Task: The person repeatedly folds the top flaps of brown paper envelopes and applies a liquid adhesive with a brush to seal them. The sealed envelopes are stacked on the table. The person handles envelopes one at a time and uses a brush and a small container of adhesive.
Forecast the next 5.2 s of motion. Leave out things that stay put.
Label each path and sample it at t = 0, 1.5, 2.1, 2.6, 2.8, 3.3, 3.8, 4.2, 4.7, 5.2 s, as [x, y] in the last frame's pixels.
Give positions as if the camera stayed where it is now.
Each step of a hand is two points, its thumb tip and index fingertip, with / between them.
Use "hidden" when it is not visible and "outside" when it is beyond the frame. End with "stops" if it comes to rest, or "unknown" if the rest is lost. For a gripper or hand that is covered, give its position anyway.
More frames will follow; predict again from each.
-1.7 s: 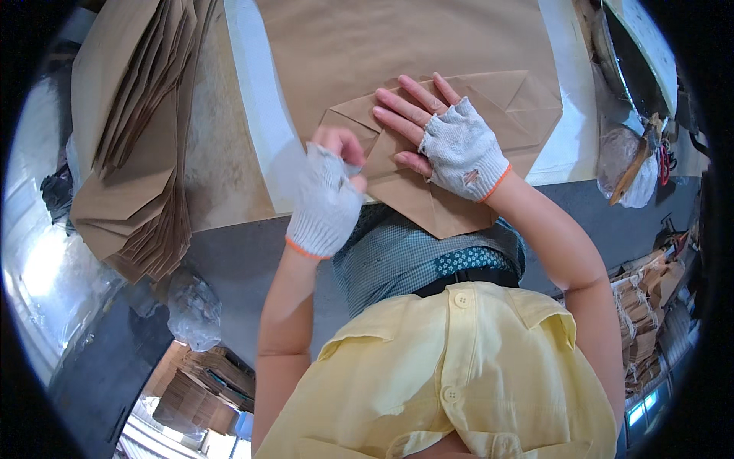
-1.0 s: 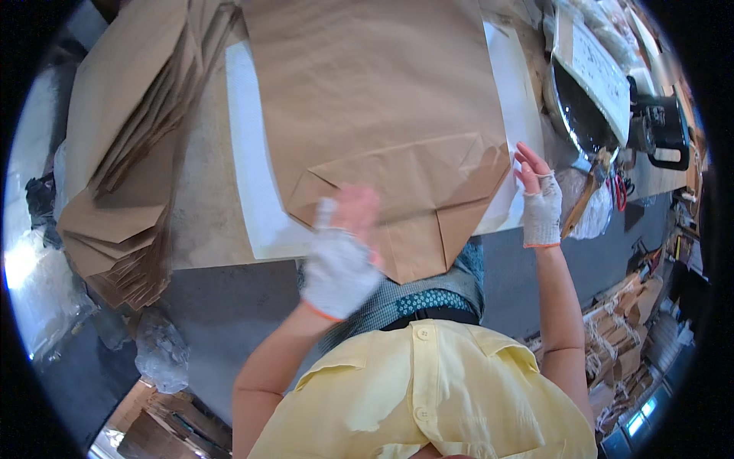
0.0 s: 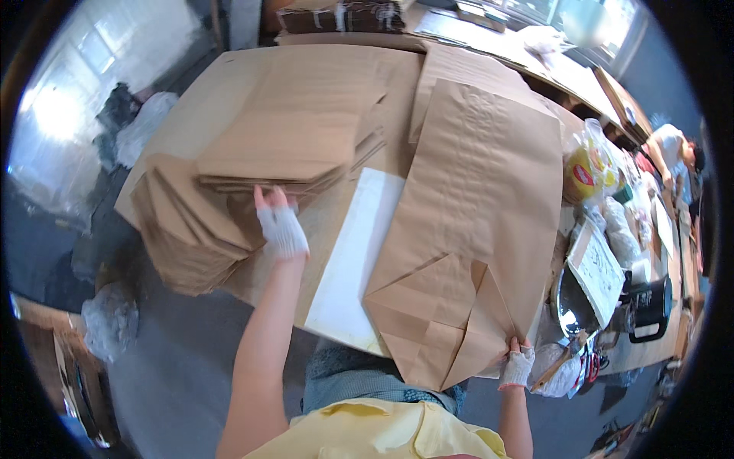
brown paper envelope: [473, 224] [440, 225] [433, 261] [441, 242] [437, 237] [444, 235] [447, 237] [435, 258] [430, 272] [437, 241]
left hand: [274, 196]/[267, 188] [383, 287]/[378, 265] [379, 348]/[391, 300] [405, 297]/[409, 266] [404, 296]/[404, 261] [414, 288]/[405, 259] [403, 256]/[397, 263] [367, 326]/[371, 310] [374, 323]/[385, 309] [392, 321]/[394, 291]
right hand: [510, 333]/[509, 330] [484, 304]/[488, 281] [452, 350]/[463, 313] [416, 305]/[416, 303] [428, 313]/[427, 303] [446, 321]/[441, 314] [433, 338]/[428, 327] [476, 337]/[475, 327] [473, 327]/[473, 321] [490, 357]/[487, 344]

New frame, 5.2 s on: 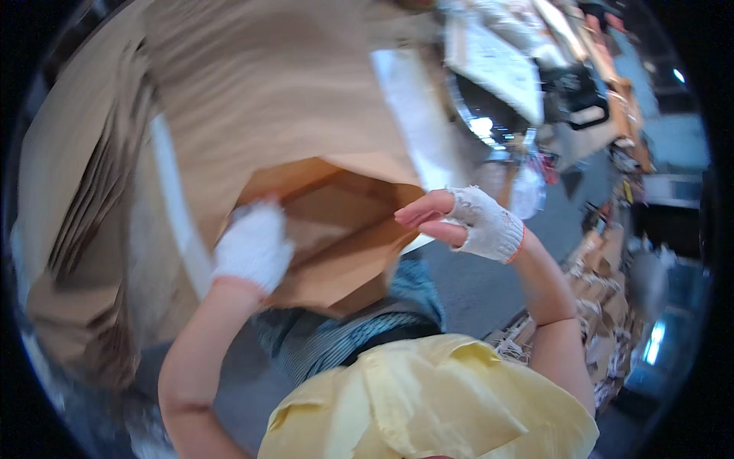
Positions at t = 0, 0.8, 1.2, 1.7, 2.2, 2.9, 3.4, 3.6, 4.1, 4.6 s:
brown paper envelope: [281, 126] [295, 99] [279, 116] [292, 145] [296, 145] [291, 145] [301, 141] [296, 137] [284, 168] [281, 164]
wooden-handled glue brush: [512, 178] [524, 131] [524, 128] [331, 217] [427, 192] [405, 190] [412, 209] [416, 146] [323, 152] [318, 161]
left hand: [292, 246]/[271, 212] [279, 281]/[279, 269] [275, 260]/[272, 246] [286, 256]/[270, 213] [283, 255]/[281, 225] [306, 199]/[295, 197] [290, 185]/[277, 184] [283, 186]/[279, 182] [293, 227]/[239, 195] [308, 226]/[263, 186]
right hand: [428, 224]/[414, 210] [521, 119]/[518, 138] [526, 114]/[522, 123] [323, 225]/[320, 215] [420, 186]/[417, 185] [381, 192]/[378, 185] [404, 211]/[404, 202] [437, 134]/[415, 127] [338, 136]/[318, 133] [350, 158]/[328, 152]

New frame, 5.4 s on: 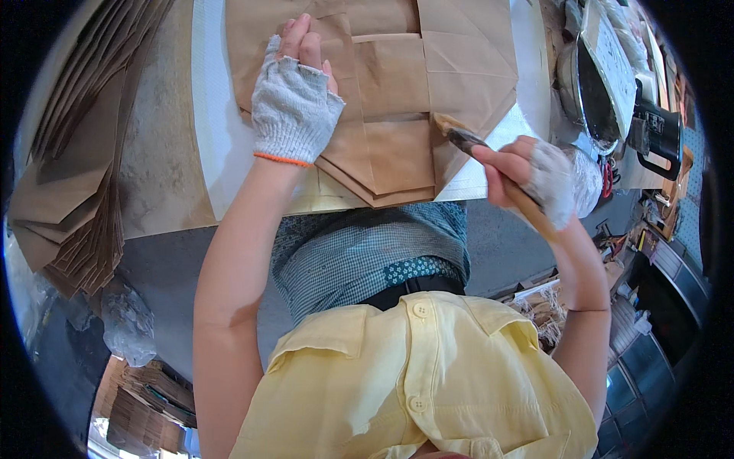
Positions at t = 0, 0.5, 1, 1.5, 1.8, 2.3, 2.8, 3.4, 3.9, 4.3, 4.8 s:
brown paper envelope: [373, 46] [374, 47] [366, 15] [360, 5] outside [370, 24] [373, 13] [376, 19] [373, 15] [377, 3] outside
wooden-handled glue brush: [491, 163] [457, 224] [502, 110] [377, 74] [488, 107] [591, 166] stops
left hand: [321, 64]/[319, 27] [318, 66]/[311, 32] [320, 118]/[316, 74] [323, 120]/[314, 80] [319, 120]/[311, 79] [309, 95]/[290, 62] [296, 124]/[312, 91] [332, 162]/[335, 127] [345, 76]/[339, 51] [351, 122]/[341, 63] [324, 75]/[331, 30]
right hand: [473, 195]/[470, 168] [455, 218]/[446, 211] [474, 102]/[469, 116] [358, 74]/[364, 71] [507, 90]/[513, 62] [484, 92]/[482, 64] [468, 93]/[454, 59] [450, 126]/[456, 121] [418, 68]/[439, 65] [377, 105]/[370, 67] [508, 58]/[502, 52]

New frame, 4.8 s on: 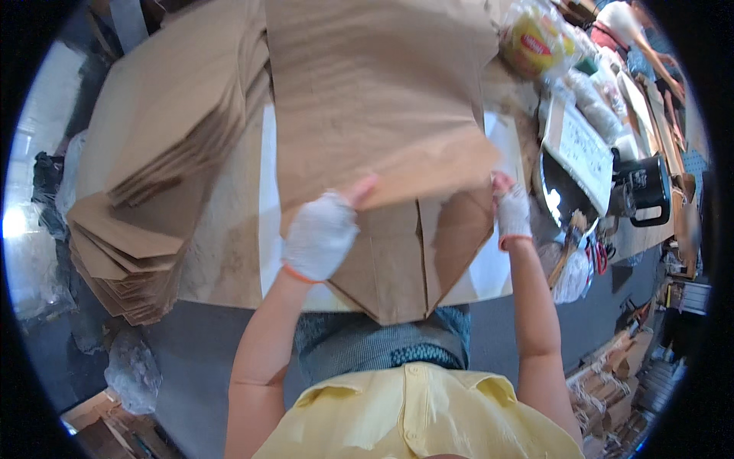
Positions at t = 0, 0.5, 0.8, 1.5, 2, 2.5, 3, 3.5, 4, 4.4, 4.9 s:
brown paper envelope: [381, 98] [133, 92] [168, 117] stops
brown paper envelope: [401, 252] [401, 252] [371, 156] [386, 184] [383, 168] [394, 171] [388, 194] [384, 199] [393, 155] [404, 131] [410, 135]
wooden-handled glue brush: [567, 249] [567, 249] [567, 249] [567, 249] [567, 249] [567, 249] [567, 249] [567, 249] [567, 249] [599, 216] [583, 220]
left hand: [346, 213]/[351, 180] [140, 143]/[145, 140] [284, 188]/[274, 180] [358, 292]/[353, 239] [372, 230]/[363, 198] [349, 185]/[344, 192] [338, 286]/[352, 252] [368, 284]/[369, 274] [350, 276]/[345, 243] [354, 288]/[351, 266] [353, 276]/[355, 262]
right hand: [488, 177]/[486, 172] [491, 201]/[494, 172] [451, 218]/[453, 186] [454, 258]/[455, 218] [389, 238]/[396, 236] [414, 274]/[410, 265] [477, 254]/[473, 237] [453, 251]/[456, 245] [534, 273]/[526, 255] [588, 215]/[590, 214] [586, 206]/[581, 215]

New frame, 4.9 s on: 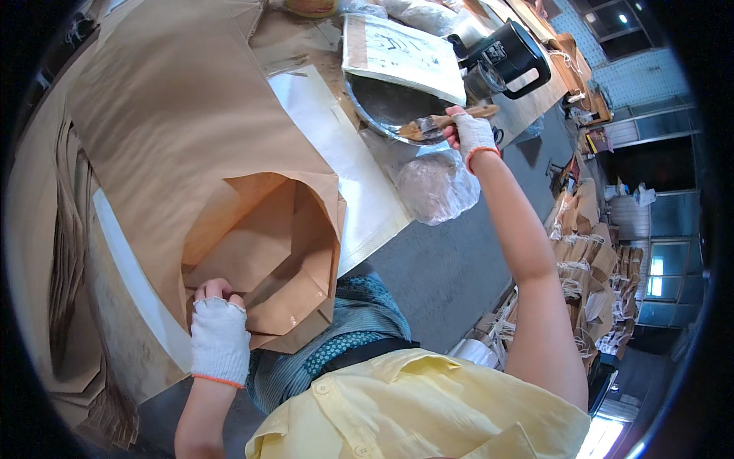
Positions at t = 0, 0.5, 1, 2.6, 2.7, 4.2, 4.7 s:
brown paper envelope: [201, 149] [202, 194] [209, 200] [208, 193] [205, 192] [209, 207] [215, 208]
wooden-handled glue brush: [447, 122] [274, 258] [300, 230] [311, 142] [312, 136] [295, 311] [308, 311]
left hand: [231, 305]/[225, 292] [228, 301]/[207, 270] [229, 305]/[205, 269] [212, 236]/[208, 231] [213, 235]/[210, 229] [199, 239]/[170, 206] [196, 238]/[172, 215]
right hand: [445, 107]/[444, 118] [284, 227]/[276, 225] [300, 224]/[292, 215] [353, 123]/[332, 114] [346, 123]/[327, 114] [327, 312]/[308, 311] [336, 313]/[301, 309]

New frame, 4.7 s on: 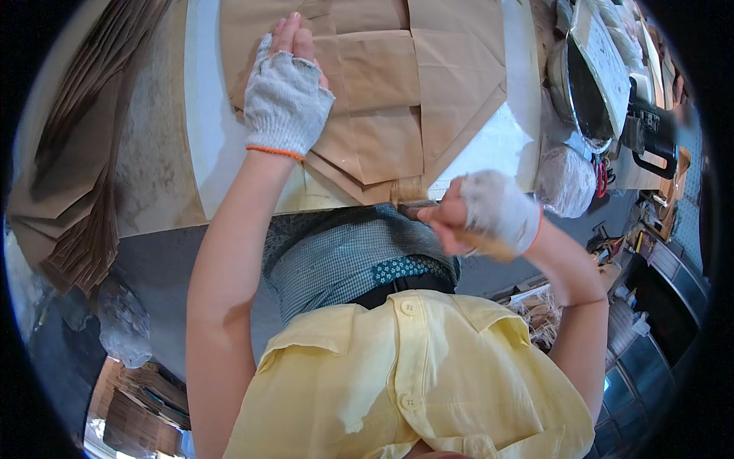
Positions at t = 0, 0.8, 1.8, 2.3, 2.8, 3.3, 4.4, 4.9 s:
brown paper envelope: [365, 46] [361, 10] [360, 40] [360, 48] [359, 58] [356, 54] hidden hidden
wooden-handled glue brush: [445, 221] [397, 72] [582, 176] stops
left hand: [316, 63]/[305, 24] [318, 112]/[305, 70] [300, 95]/[286, 63] [298, 166]/[330, 134] [326, 175]/[335, 160] [353, 111]/[350, 82] [89, 79]/[87, 70] [98, 83]/[100, 83]
right hand: [437, 233]/[416, 209] [392, 42]/[387, 57] [462, 78]/[456, 57] [461, 136]/[445, 100] [441, 142]/[450, 140] [413, 96]/[431, 87] [482, 89]/[488, 79] [480, 95]/[491, 65]

